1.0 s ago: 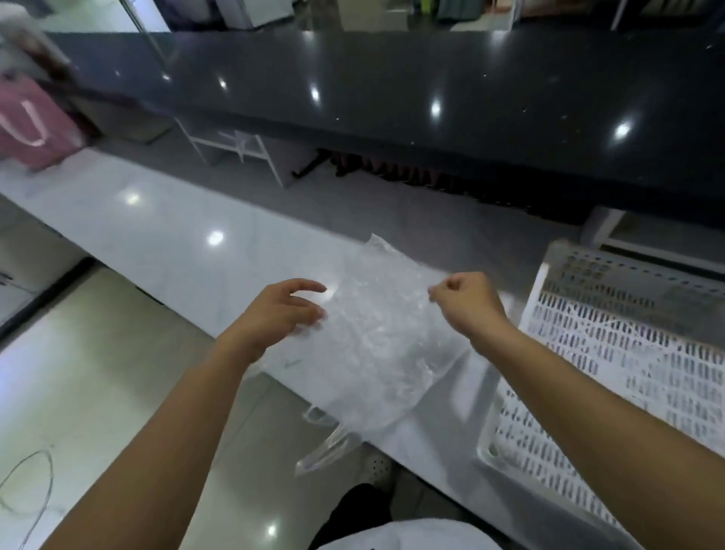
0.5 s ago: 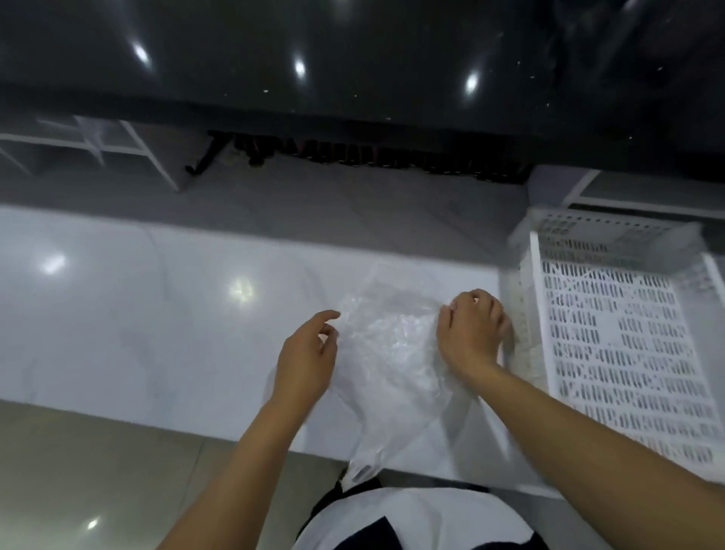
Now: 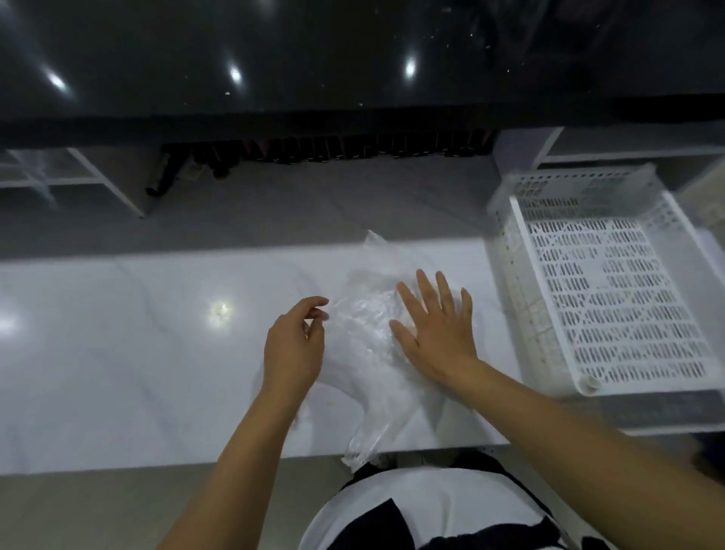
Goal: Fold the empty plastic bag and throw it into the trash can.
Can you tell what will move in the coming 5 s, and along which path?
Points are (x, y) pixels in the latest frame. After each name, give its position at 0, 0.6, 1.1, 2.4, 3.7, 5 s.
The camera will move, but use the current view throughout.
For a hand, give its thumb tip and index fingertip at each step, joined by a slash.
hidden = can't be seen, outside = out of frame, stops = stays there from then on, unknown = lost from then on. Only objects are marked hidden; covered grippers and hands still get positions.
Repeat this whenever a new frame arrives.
clear plastic bag: (372, 346) (373, 354) (385, 356) (378, 355) (392, 347) (396, 349)
left hand: (312, 320)/(325, 300) (365, 368)/(334, 323) (403, 301)/(401, 266) (365, 327)/(385, 284) (376, 359)/(377, 343) (384, 347)/(365, 303)
right hand: (396, 318)/(403, 282) (388, 325)/(409, 288) (376, 360)/(415, 306) (392, 358)/(395, 315) (433, 323)/(431, 305) (427, 316)/(429, 282)

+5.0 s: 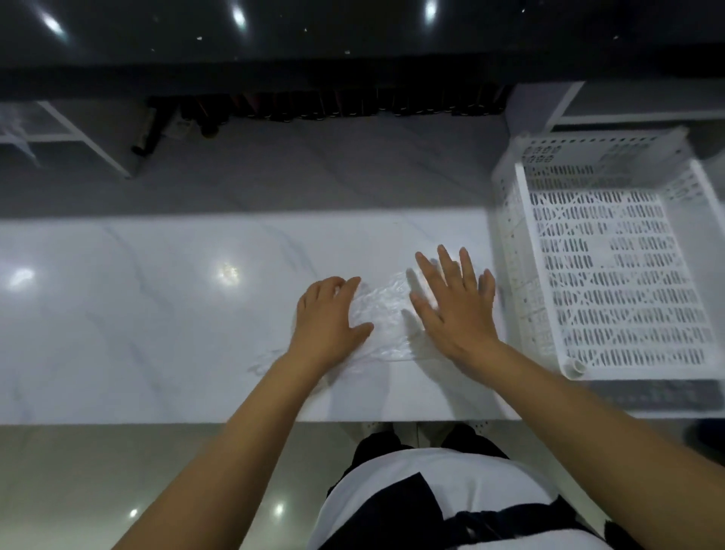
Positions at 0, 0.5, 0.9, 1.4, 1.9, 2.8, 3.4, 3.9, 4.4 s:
clear plastic bag: (383, 323) (392, 322) (420, 336) (417, 379) (686, 500) outside outside (673, 360) (583, 323)
left hand: (371, 320)/(354, 275) (377, 314)/(392, 276) (389, 370)/(415, 322) (400, 358)/(415, 346) (653, 517)/(671, 459) outside outside (692, 375)/(659, 355) (598, 343)/(576, 320)
right hand: (416, 291)/(421, 255) (426, 338)/(421, 304) (431, 337)/(447, 285) (443, 400)/(450, 397) (652, 509)/(641, 481) outside outside outside (666, 368)/(657, 358)

